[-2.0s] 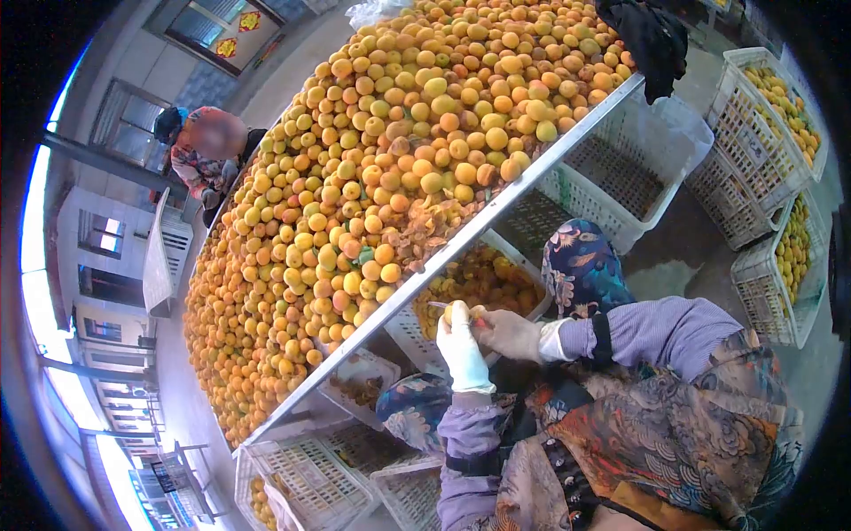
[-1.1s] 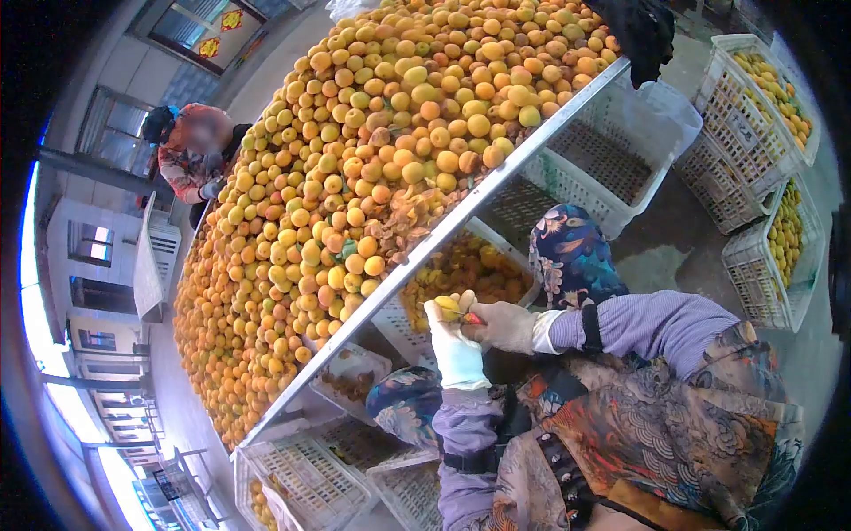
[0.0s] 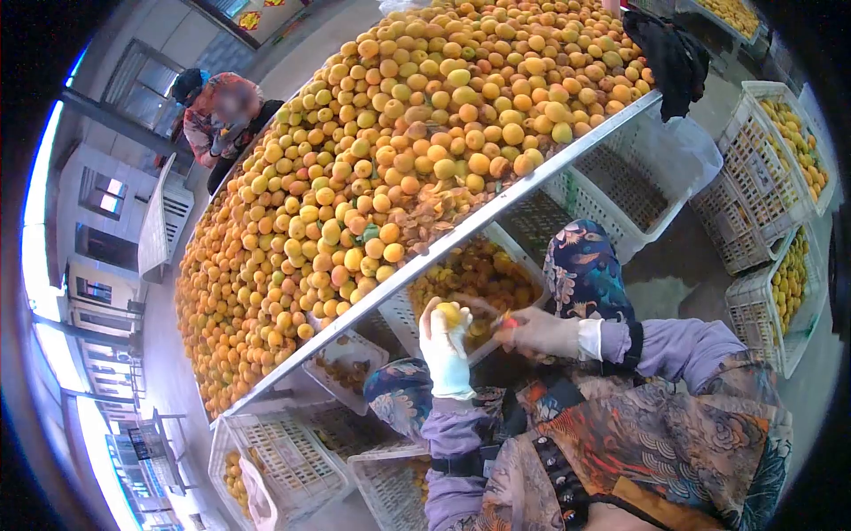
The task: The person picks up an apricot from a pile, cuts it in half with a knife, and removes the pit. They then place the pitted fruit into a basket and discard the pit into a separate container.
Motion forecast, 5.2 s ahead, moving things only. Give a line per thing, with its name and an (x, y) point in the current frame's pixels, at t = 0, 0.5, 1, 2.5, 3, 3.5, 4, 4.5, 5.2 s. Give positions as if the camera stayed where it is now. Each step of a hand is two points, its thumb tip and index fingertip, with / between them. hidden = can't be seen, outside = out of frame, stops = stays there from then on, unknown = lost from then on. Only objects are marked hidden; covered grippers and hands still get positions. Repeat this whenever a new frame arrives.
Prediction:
red-handled curved knife: (505, 321) (475, 285) (479, 277) (487, 265) (479, 278) (481, 283) (479, 295) (480, 283) (509, 243)
yellow apricot: (449, 316) (474, 323) (466, 307) (478, 298) (469, 312) (470, 315) (468, 320) (462, 306) (481, 325)
left hand: (437, 313)/(441, 299) (488, 316)/(464, 303) (467, 298)/(463, 298) (433, 302)/(425, 293) (478, 316)/(457, 297) (478, 322)/(459, 307) (462, 314)/(459, 308) (470, 317)/(446, 294) (488, 332)/(479, 305)
right hand: (494, 341)/(505, 347) (466, 294)/(459, 306) (468, 278)/(460, 294) (479, 272)/(468, 286) (471, 289)/(467, 292) (470, 293)/(471, 295) (463, 305)/(472, 310) (466, 289)/(466, 295) (489, 255)/(486, 277)

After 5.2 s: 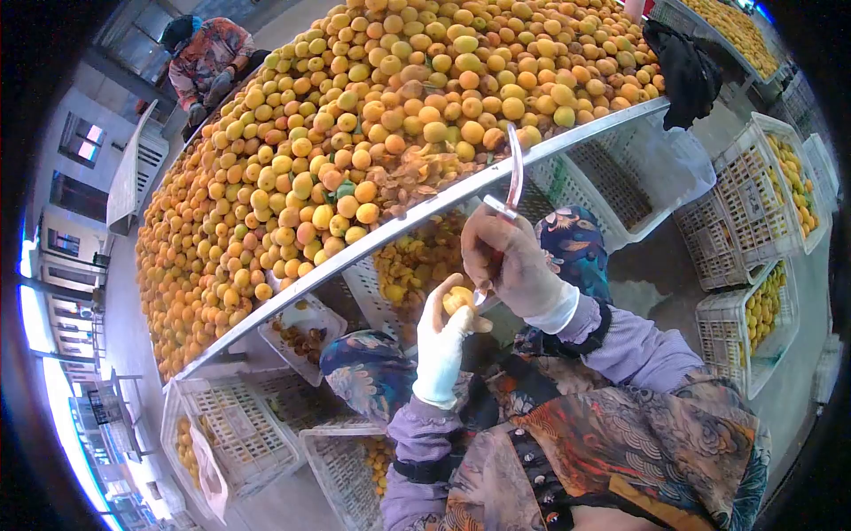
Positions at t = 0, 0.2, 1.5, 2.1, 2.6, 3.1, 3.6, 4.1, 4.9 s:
red-handled curved knife: (509, 212) (513, 220) (471, 256) (507, 203) (489, 213) (495, 206) (459, 217) (465, 208) (506, 221)
yellow apricot: (457, 301) (466, 303) (457, 299) (469, 297) (479, 300) (486, 302) (483, 308) (463, 307) (483, 306)
left hand: (466, 310)/(457, 280) (474, 311)/(464, 279) (472, 302)/(456, 281) (484, 297)/(469, 276) (484, 297)/(480, 281) (483, 292)/(490, 285) (450, 288)/(475, 289) (427, 290)/(453, 291) (484, 295)/(483, 284)
right hand: (486, 223)/(478, 247) (481, 222)/(479, 259) (442, 273)/(454, 272) (485, 199)/(483, 222) (459, 216)/(470, 241) (466, 218)/(478, 242) (439, 233)/(449, 252) (449, 207)/(458, 238) (485, 214)/(487, 235)

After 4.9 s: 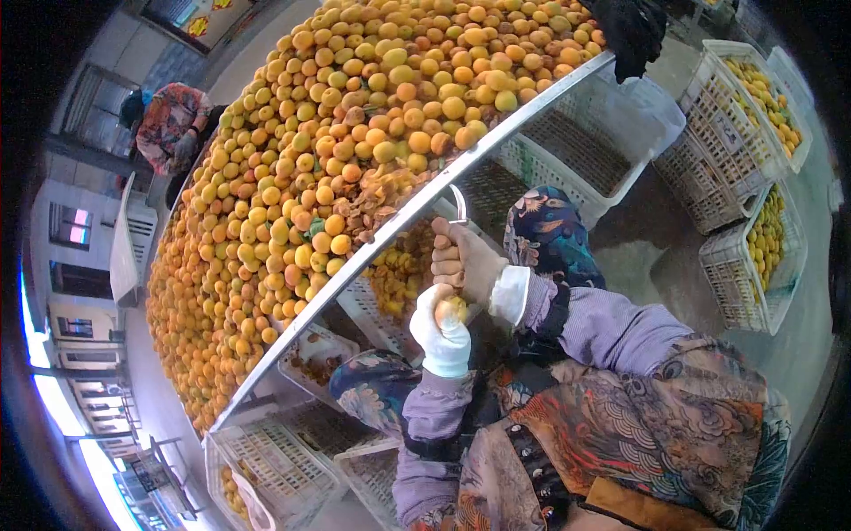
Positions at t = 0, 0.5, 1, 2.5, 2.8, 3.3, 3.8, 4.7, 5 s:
red-handled curved knife: (460, 223) (440, 214) (426, 219) (475, 139) (475, 141) (472, 145) (481, 142) (473, 152) (450, 176)
left hand: (448, 301)/(449, 290) (455, 307)/(439, 283) (456, 304)/(448, 295) (341, 187)/(340, 189) (336, 207)/(340, 207) (357, 212)/(342, 195) (387, 203)/(386, 191) (353, 206)/(347, 191) (329, 149)/(317, 129)
right hand: (438, 223)/(445, 242) (412, 222)/(421, 249) (401, 237)/(413, 254) (454, 131)/(454, 154) (451, 137)/(453, 157) (450, 148)/(449, 161) (457, 145)/(463, 165) (450, 158)/(455, 176) (426, 179)/(431, 189)

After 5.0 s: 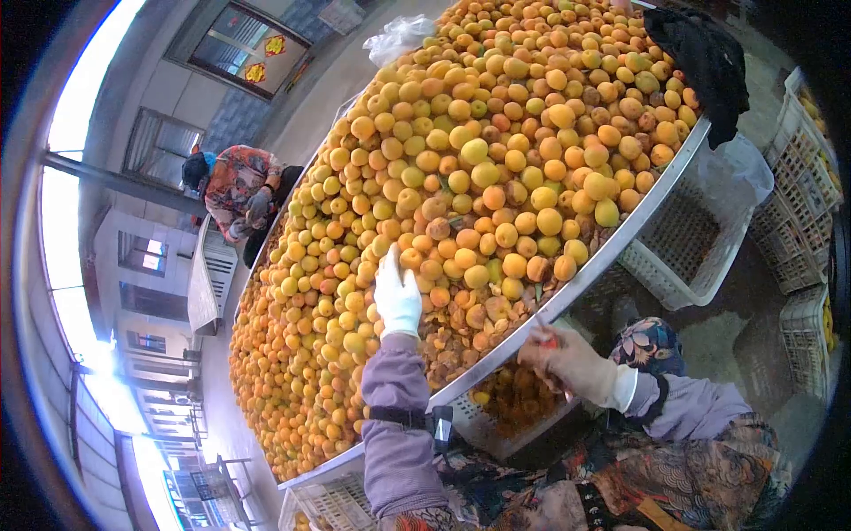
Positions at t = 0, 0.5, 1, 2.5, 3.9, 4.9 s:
red-handled curved knife: (549, 342) (528, 348) (508, 425) (511, 406) (510, 430) (523, 445)
orange apricot: (411, 259) (393, 288) (469, 425) (486, 431) (493, 437) (488, 446)
left hand: (414, 273)/(398, 250) (402, 299)/(387, 277) (472, 442)/(457, 405) (480, 439)/(482, 418) (480, 443)/(502, 427) (485, 453)/(485, 430)
right hand: (524, 349)/(529, 354) (514, 358)/(513, 358) (498, 440)/(511, 440) (515, 421)/(516, 416) (505, 449)/(510, 441) (504, 453)/(514, 455)

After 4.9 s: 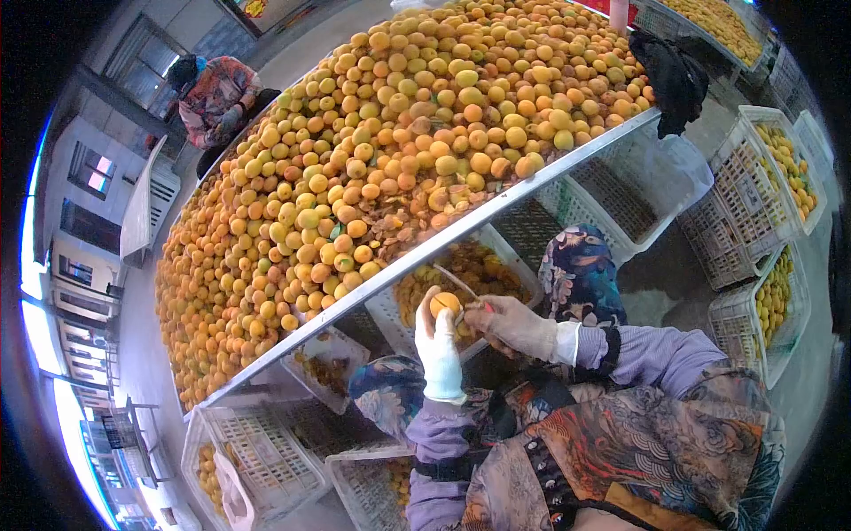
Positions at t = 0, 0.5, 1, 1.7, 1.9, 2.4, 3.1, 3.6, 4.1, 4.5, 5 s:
red-handled curved knife: (484, 305) (475, 292) (474, 299) (464, 258) (478, 238) (500, 239) (511, 219) (522, 199) (516, 182) (502, 198) (503, 200)
orange apricot: (445, 308) (458, 313) (453, 320) (437, 325) (450, 325) (474, 322) (480, 312) (423, 308) hidden hidden hidden
left hand: (444, 309)/(442, 292) (462, 315)/(454, 303) (424, 315)/(448, 305) (405, 323)/(439, 304) (419, 320)/(452, 303) (461, 318)/(474, 301) (457, 305)/(473, 290) (410, 303)/(416, 285) (425, 282)/(404, 258) (344, 219)/(326, 205) (315, 219)/(294, 206)
right hand: (465, 310)/(472, 321) (456, 295)/(462, 310) (457, 306)/(462, 311) (444, 269)/(446, 272) (457, 247)/(454, 266) (467, 239)/(475, 267) (487, 216)/(494, 238) (501, 194)/(502, 217) (496, 184)/(498, 202) (482, 204)/(488, 224) (484, 207)/(488, 222)

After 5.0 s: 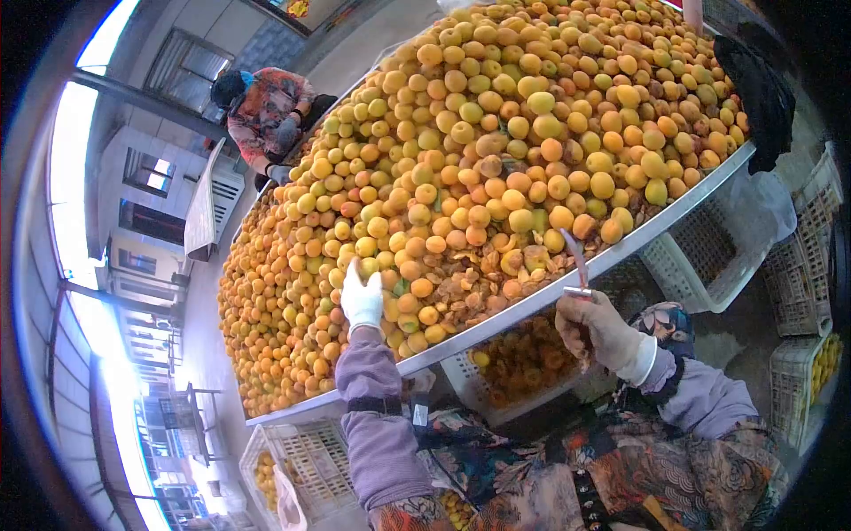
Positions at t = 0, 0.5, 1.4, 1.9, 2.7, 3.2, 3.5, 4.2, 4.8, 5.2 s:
red-handled curved knife: (584, 293) (549, 323) (533, 416) (529, 424) (542, 395) (542, 415) (550, 425) (546, 412) (522, 384) (524, 366)
yellow-green apricot: (366, 267) (388, 291) (484, 400) (497, 414) (513, 416) (516, 414) (504, 407) (509, 410) (509, 391) (516, 379)
left hand: (375, 274)/(352, 258) (390, 304)/(382, 283) (462, 414)/(483, 387) (474, 428)/(495, 393) (507, 429)/(510, 397) (498, 427)/(515, 394) (482, 420)/(508, 392) (500, 426)/(511, 386) (501, 399)/(513, 372) (513, 388)/(521, 366)
right hand: (561, 303)/(563, 319) (530, 332)/(531, 338) (515, 425)/(524, 438) (518, 436)/(525, 449) (528, 411)/(529, 403) (537, 394)/(545, 431) (548, 408)/(557, 449) (531, 425)/(540, 430) (526, 409)/(526, 410) (532, 391)/(532, 393)

